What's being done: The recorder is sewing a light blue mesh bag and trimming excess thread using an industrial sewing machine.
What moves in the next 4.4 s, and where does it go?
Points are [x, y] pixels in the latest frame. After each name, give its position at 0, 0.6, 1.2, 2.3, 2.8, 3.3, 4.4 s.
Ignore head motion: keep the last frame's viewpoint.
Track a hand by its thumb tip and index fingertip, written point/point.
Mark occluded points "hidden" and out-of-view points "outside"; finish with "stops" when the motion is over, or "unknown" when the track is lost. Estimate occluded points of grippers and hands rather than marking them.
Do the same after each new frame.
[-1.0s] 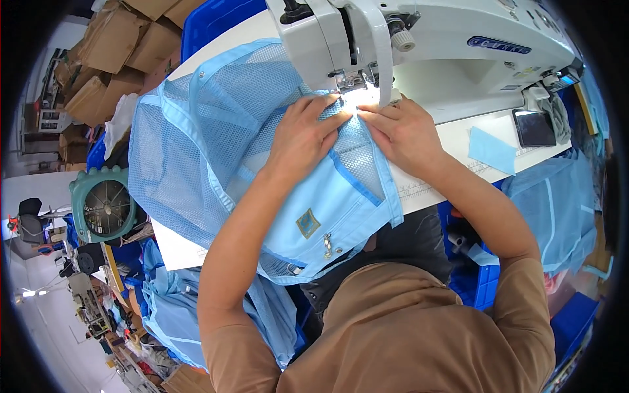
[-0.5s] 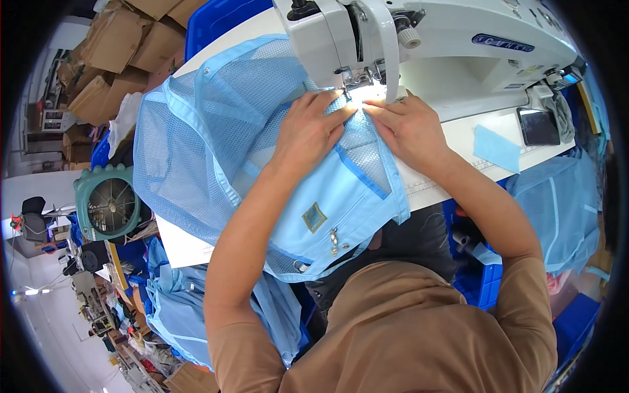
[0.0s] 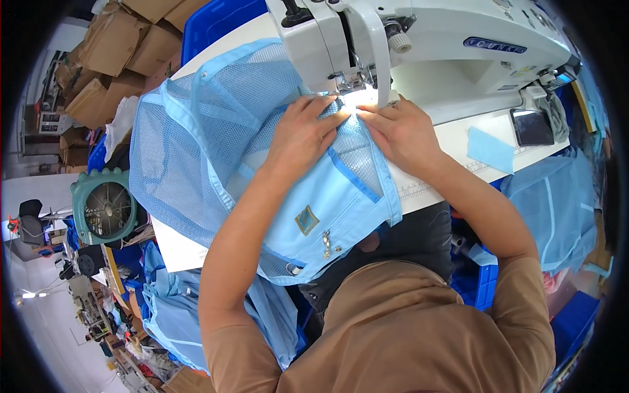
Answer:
light blue mesh bag: [251, 157] [250, 157] [250, 154] [239, 221] [225, 279] [240, 290] [246, 280]
left hand: [332, 131]/[346, 115] [332, 129]/[341, 115] [332, 127]/[343, 113] [260, 144]/[258, 132] [186, 227]/[192, 226] [201, 234]/[213, 233] [323, 278]/[320, 263]
right hand: [370, 128]/[363, 116] [369, 126]/[362, 112] [370, 124]/[363, 109] [317, 192]/[312, 169] [248, 212]/[254, 212] [249, 216]/[263, 220] [260, 177]/[242, 171]

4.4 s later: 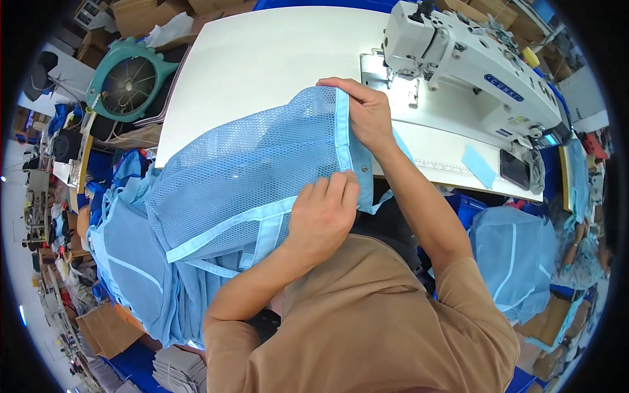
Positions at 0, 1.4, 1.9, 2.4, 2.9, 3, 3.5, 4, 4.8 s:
light blue mesh bag: [270, 172] [229, 219] [254, 245] [304, 207] [319, 190] stops
left hand: [343, 193]/[349, 175] [175, 119]/[177, 113] [214, 137]/[218, 133] [293, 127]/[297, 120] [332, 136]/[332, 132] [331, 131]/[334, 130] [327, 119]/[334, 125] [329, 117]/[332, 125] [318, 118]/[331, 120]
right hand: [332, 93]/[321, 83] [245, 197]/[245, 183] [250, 106]/[253, 118] [336, 96]/[336, 110] [373, 118]/[369, 118] [372, 115]/[370, 120] [350, 118]/[354, 120] [357, 122]/[348, 121] [422, 98]/[432, 86]

